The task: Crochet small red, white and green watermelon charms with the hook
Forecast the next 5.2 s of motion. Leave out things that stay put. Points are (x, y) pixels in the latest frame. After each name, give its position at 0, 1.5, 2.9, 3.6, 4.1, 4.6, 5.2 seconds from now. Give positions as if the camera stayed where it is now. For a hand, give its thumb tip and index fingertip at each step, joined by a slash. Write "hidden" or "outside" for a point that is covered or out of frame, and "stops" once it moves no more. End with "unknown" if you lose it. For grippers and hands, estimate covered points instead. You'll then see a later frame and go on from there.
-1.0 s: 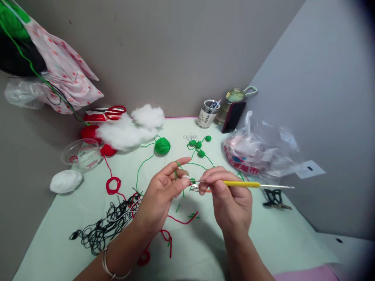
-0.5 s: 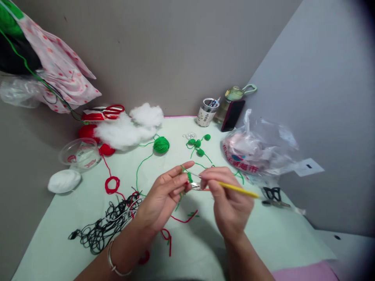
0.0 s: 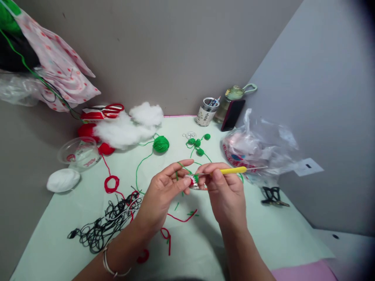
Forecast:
yellow-handled crochet hook: (230, 171) (212, 219) (231, 179) (237, 179) (240, 182) (241, 180) (236, 176)
red, white and green crochet watermelon piece: (192, 180) (185, 182) (196, 183) (190, 182) (189, 180) (186, 176) (189, 181)
right hand: (213, 168)/(205, 173) (194, 188)/(184, 182) (207, 174)/(199, 174) (215, 176)/(204, 179) (212, 177)/(203, 179) (211, 175)/(201, 175) (216, 174)/(204, 177)

